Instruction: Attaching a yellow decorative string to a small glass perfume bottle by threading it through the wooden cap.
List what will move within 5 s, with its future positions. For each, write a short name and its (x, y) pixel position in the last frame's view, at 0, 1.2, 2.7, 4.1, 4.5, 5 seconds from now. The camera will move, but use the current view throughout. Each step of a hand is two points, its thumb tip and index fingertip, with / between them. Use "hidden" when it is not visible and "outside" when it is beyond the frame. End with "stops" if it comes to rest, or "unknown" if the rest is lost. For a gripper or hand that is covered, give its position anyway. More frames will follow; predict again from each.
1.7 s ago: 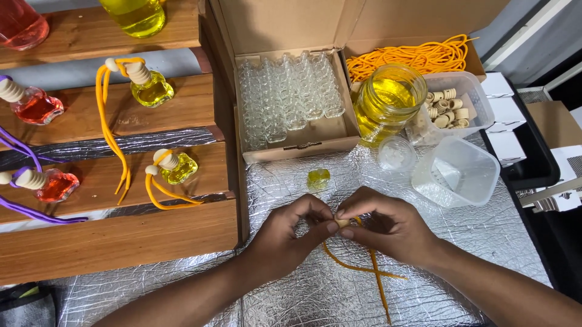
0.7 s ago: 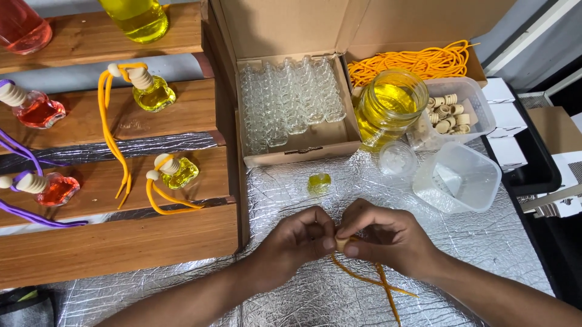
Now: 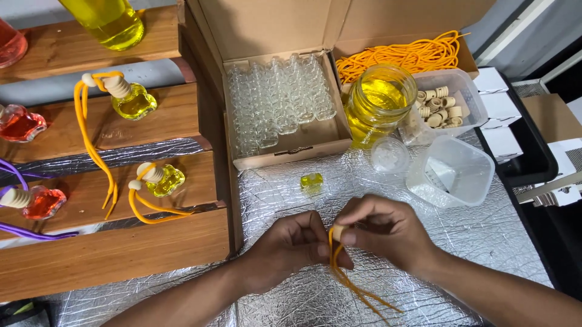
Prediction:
wooden bottle cap: (338, 233) (368, 173) (375, 166) (373, 165) (355, 191) (335, 217)
yellow-orange string: (342, 271) (361, 235) (361, 230) (359, 230) (351, 244) (346, 263)
left hand: (329, 252)/(323, 248) (346, 314)/(328, 291) (339, 302)/(346, 309) (332, 311)/(347, 304) outside outside
right hand: (343, 239)/(343, 227) (370, 180)/(369, 170) (381, 173)/(381, 161) (377, 170)/(379, 161) (359, 195)/(362, 188) (335, 236)/(337, 221)

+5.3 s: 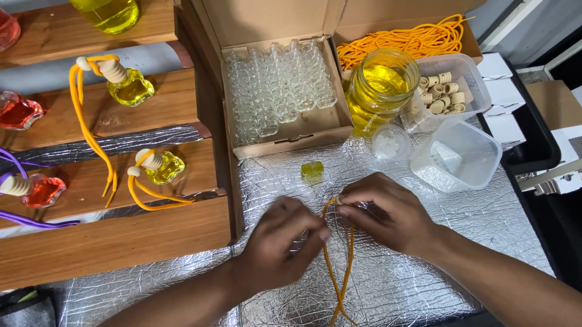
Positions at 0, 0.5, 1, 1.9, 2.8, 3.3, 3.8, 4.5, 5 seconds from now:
small glass bottle of yellow perfume: (312, 171) (312, 171) (322, 210) (340, 215) (329, 204) (327, 205) (329, 209) (331, 216) (330, 216)
wooden bottle cap: (338, 202) (341, 203) (340, 198) (344, 200) (340, 190) (339, 196) (341, 199) (336, 202) (338, 202)
yellow-orange string: (349, 259) (349, 261) (350, 255) (347, 250) (346, 242) (339, 244) (345, 243) stops
left hand: (328, 231)/(322, 238) (304, 209)/(328, 191) (326, 237)/(329, 233) (334, 229)/(329, 224) (317, 205)/(322, 196) (315, 204)/(324, 199) (329, 223)/(332, 199) (331, 220)/(330, 213) (321, 206)/(333, 208)
right hand: (339, 218)/(342, 203) (348, 208)/(343, 197) (345, 205)/(344, 196) (347, 210)/(346, 194) (349, 203)/(349, 186) (347, 210)/(339, 186) (343, 212)/(339, 188) (340, 212)/(331, 191) (340, 213)/(333, 193)

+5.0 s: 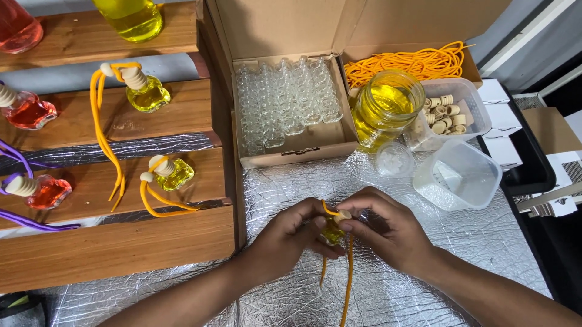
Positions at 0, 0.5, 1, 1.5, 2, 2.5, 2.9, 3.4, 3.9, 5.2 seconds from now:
small glass bottle of yellow perfume: (333, 231) (333, 217) (333, 225) (334, 225) (333, 231) (330, 236) stops
wooden bottle cap: (343, 217) (350, 211) (345, 217) (348, 216) (347, 223) (346, 233) (349, 236) (351, 235) (348, 232) (343, 228)
left hand: (326, 220)/(338, 222) (331, 230)/(333, 205) (330, 224)/(329, 222) (337, 234)/(341, 218) (336, 239)/(344, 221) (346, 248)/(333, 234) (334, 235)/(351, 235) (337, 246)/(349, 233) (338, 252)/(345, 228) (338, 250)/(340, 235)
right hand: (345, 227)/(338, 208) (350, 225)/(348, 203) (346, 231)/(343, 212) (346, 229)/(343, 211) (345, 235)/(342, 215) (339, 249)/(345, 227) (342, 250)/(348, 229) (345, 248)/(351, 227) (343, 244)/(347, 224) (341, 239)/(331, 222)

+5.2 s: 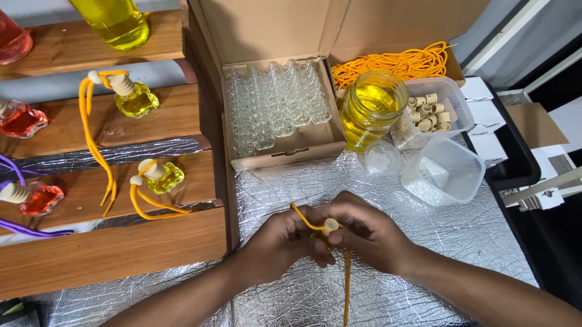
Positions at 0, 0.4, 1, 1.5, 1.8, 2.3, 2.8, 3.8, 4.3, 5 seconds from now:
small glass bottle of yellow perfume: (322, 237) (326, 239) (329, 236) (336, 206) (336, 205) (320, 228) (323, 230) (311, 215) stops
wooden bottle cap: (331, 225) (332, 226) (333, 225) (344, 200) (345, 199) (335, 217) (336, 238) (314, 209) stops
yellow-orange string: (346, 261) (347, 262) (350, 261) (355, 248) (355, 246) (349, 258) (327, 271) (325, 238) (322, 236) (322, 191)
left hand: (327, 247)/(329, 233) (328, 244)/(331, 240) (326, 241)/(330, 234) (311, 223)/(321, 209) (301, 234)/(321, 234) (329, 239)/(326, 213) (316, 232)/(334, 231) (320, 306)/(312, 306) (291, 303)/(295, 308) (298, 276)/(304, 280)
right hand: (330, 236)/(320, 220) (330, 234)/(320, 230) (330, 232)/(321, 226) (339, 213)/(335, 194) (339, 211)/(336, 191) (331, 225)/(335, 220) (349, 225)/(333, 222) (334, 255)/(347, 261) (326, 271)/(329, 266) (350, 224)/(331, 205)

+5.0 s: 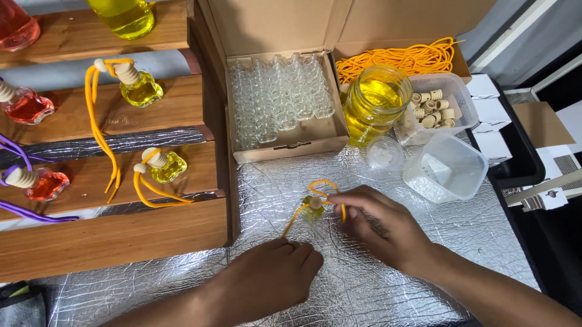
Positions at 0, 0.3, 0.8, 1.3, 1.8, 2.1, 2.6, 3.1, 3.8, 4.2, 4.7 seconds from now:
small glass bottle of yellow perfume: (312, 209) (312, 209) (312, 209) (312, 209) (312, 209) (312, 207) (314, 203) (315, 191) (311, 186) stops
wooden bottle cap: (315, 203) (315, 203) (315, 203) (315, 203) (315, 203) (316, 202) (323, 197) (316, 182) stops
yellow-orange string: (323, 184) (327, 187) (332, 210) (327, 215) (331, 224) (327, 233) (314, 228) (311, 211) (324, 199) stops
left hand: (297, 268)/(303, 272) (317, 243)/(320, 232) (315, 231)/(321, 227) (324, 241)/(326, 237) (322, 248)/(322, 251) (310, 240)/(314, 240) (304, 220)/(309, 218) (306, 211)/(311, 207) (312, 219)/(314, 220) stops
right hand: (350, 217)/(332, 198) (352, 211)/(343, 195) (334, 239)/(332, 244) (329, 245)/(329, 246) (348, 230)/(344, 234) (327, 224)/(325, 214) (324, 218)/(324, 207) (322, 202)/(321, 189) (328, 224)/(323, 208) (326, 225)/(316, 210) (324, 227)/(316, 211)

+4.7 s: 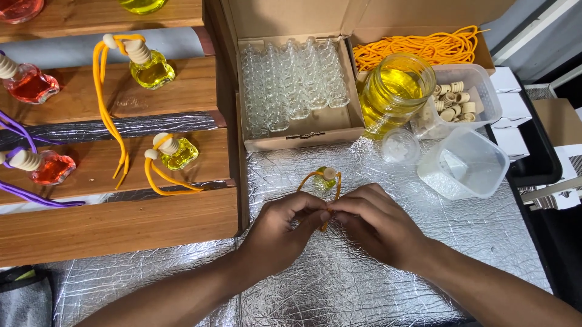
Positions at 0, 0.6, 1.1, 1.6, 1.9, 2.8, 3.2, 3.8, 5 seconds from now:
left hand: (327, 215)/(330, 215) (330, 222)/(332, 224) (338, 229)/(339, 223) (337, 228)/(337, 224) (338, 227)/(338, 224) (337, 226)/(337, 224) (338, 228)/(341, 222) (333, 224)/(335, 222) unknown
right hand: (338, 222)/(331, 206) (336, 222)/(340, 216) (340, 223)/(342, 210) (341, 225)/(336, 214) (341, 220)/(334, 213) (343, 223)/(339, 217) (343, 221)/(341, 215) (426, 174)/(423, 171) (468, 90)/(454, 94)

